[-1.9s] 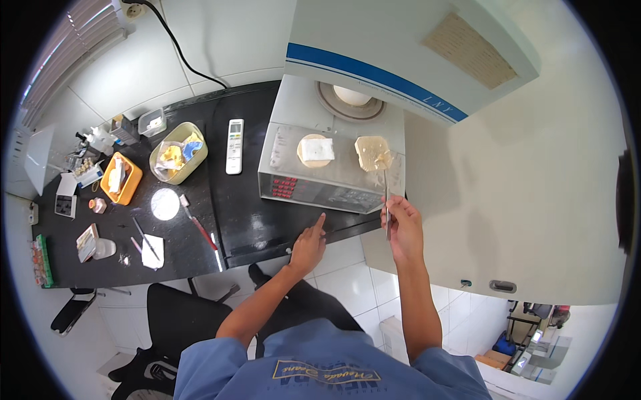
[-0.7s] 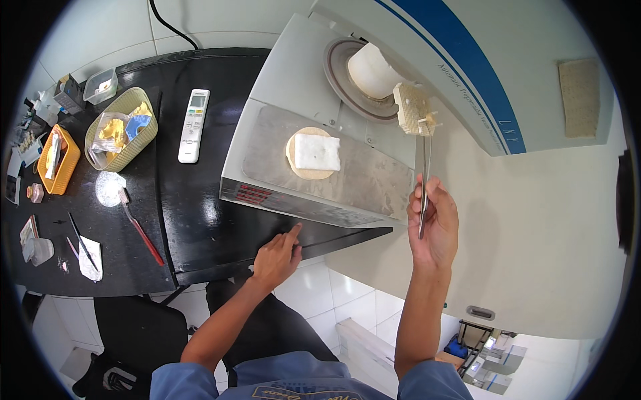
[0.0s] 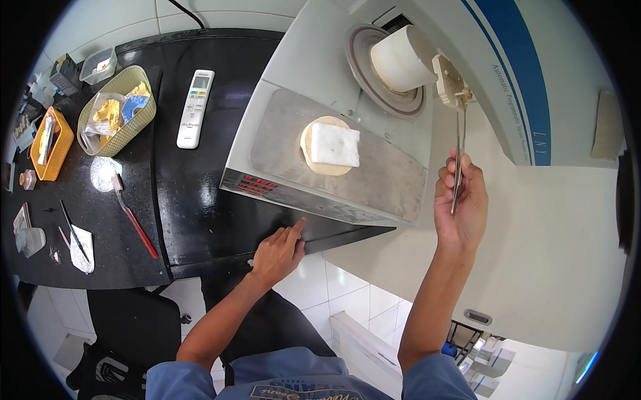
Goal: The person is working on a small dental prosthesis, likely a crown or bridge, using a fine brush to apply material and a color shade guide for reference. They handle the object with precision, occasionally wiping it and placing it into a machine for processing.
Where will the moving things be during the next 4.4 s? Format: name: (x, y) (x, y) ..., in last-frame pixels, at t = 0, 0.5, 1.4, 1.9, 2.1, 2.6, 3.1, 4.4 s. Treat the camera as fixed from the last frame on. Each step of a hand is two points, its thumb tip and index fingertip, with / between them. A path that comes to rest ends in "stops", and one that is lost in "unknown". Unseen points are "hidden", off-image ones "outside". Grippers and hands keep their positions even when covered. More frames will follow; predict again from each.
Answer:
beige firing tray with pins: (451, 83) (439, 55) (429, 47) stops
long metal tweezers: (459, 158) (456, 125) (452, 116) (448, 114) (449, 118) (451, 121) (448, 120) (457, 145)
left hand: (298, 243)/(301, 219) (301, 245)/(302, 220) (303, 246)/(304, 221) (368, 280)/(381, 265) (401, 191)/(418, 157) (410, 136)/(435, 77) (400, 132)/(426, 70) (395, 129)/(429, 70)
right hand: (468, 160)/(455, 155) (464, 123)/(451, 118) (461, 113)/(448, 109) (460, 112)/(444, 111) (457, 111)/(441, 111) (457, 112)/(442, 111) (457, 113)/(438, 111) (464, 142)/(450, 144)

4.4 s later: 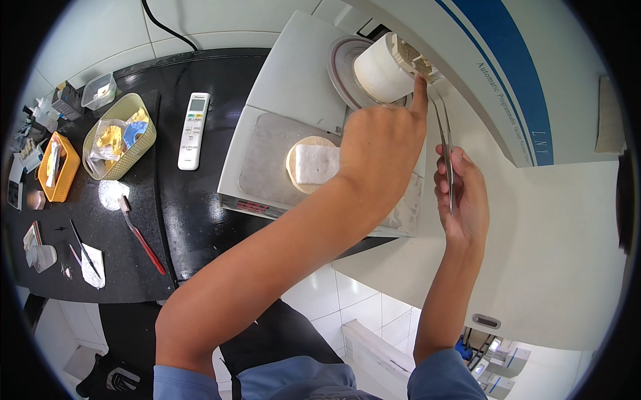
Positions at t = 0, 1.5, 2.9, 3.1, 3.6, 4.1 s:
long metal tweezers: (448, 152) (430, 112) (395, 164) (411, 103) (409, 79) (410, 74)
left hand: (383, 142)/(413, 78) (367, 303)/(370, 257) (332, 327)/(330, 294) (332, 330)/(332, 298) (325, 333)/(324, 303) (322, 335)/(322, 305)
right hand: (455, 149)/(441, 152) (429, 131)/(435, 128) (405, 189)/(414, 178) (413, 136)/(424, 130) (414, 101)/(422, 101) (416, 99)/(423, 99)

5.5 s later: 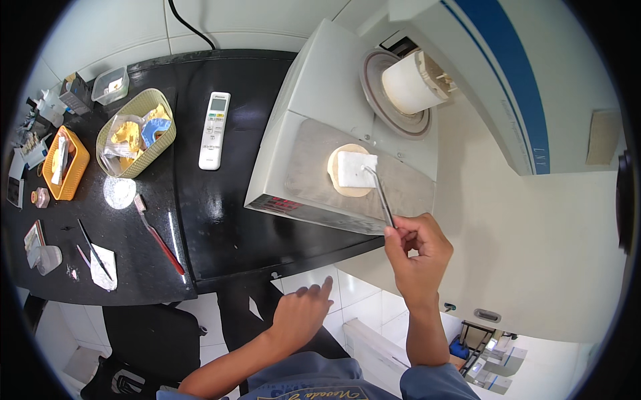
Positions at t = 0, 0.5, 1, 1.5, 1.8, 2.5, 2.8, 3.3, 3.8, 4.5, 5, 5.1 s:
long metal tweezers: (384, 200) (321, 276) (266, 235) (269, 238) (269, 238) (269, 238) (269, 238) (269, 238) (269, 238) (269, 238) hidden hidden
left hand: (328, 308)/(327, 283) (301, 325)/(296, 306) (227, 359)/(216, 339) (181, 367)/(168, 345) (173, 366)/(160, 343) (172, 359)/(158, 336) (171, 368)/(155, 346) (180, 370)/(173, 356) (268, 377)/(271, 370) (380, 386)/(376, 384) (421, 356)/(416, 357) (432, 346)/(429, 347)
right hand: (388, 229)/(395, 220) (329, 276)/(326, 268) (274, 239)/(276, 232) (286, 231)/(324, 213) (291, 222)/(336, 208) (254, 243)/(257, 241) (239, 232)/(244, 227) (229, 278)/(230, 277) (274, 362)/(271, 364) (376, 389)/(377, 387) (415, 361)/(410, 361) (433, 346)/(429, 345)

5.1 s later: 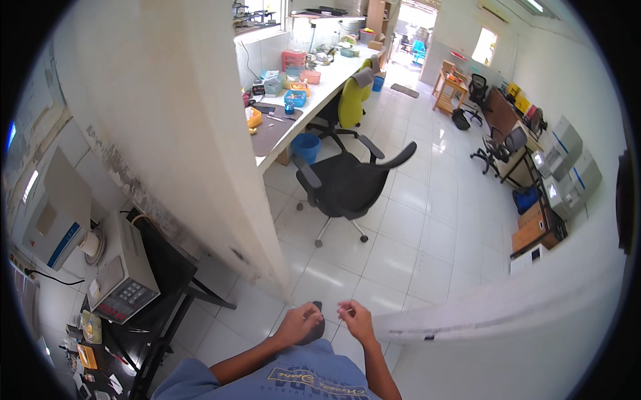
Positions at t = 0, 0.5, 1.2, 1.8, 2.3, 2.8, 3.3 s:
black office chair with gray armrests: (348, 184) (348, 184) (369, 196) (381, 202) (376, 180) hidden hidden
left hand: (317, 314)/(317, 316) (319, 240)/(319, 242) (323, 179)/(324, 182) (274, 133)/(276, 135) (253, 180)/(255, 184) (347, 272)/(349, 273) (353, 265)/(355, 267)
right hand: (344, 306)/(341, 307) (394, 171)/(393, 180) (423, 176)/(429, 177) (447, 172)/(453, 167) (367, 162)/(367, 151) (360, 169)/(351, 166) (353, 158)/(350, 156)

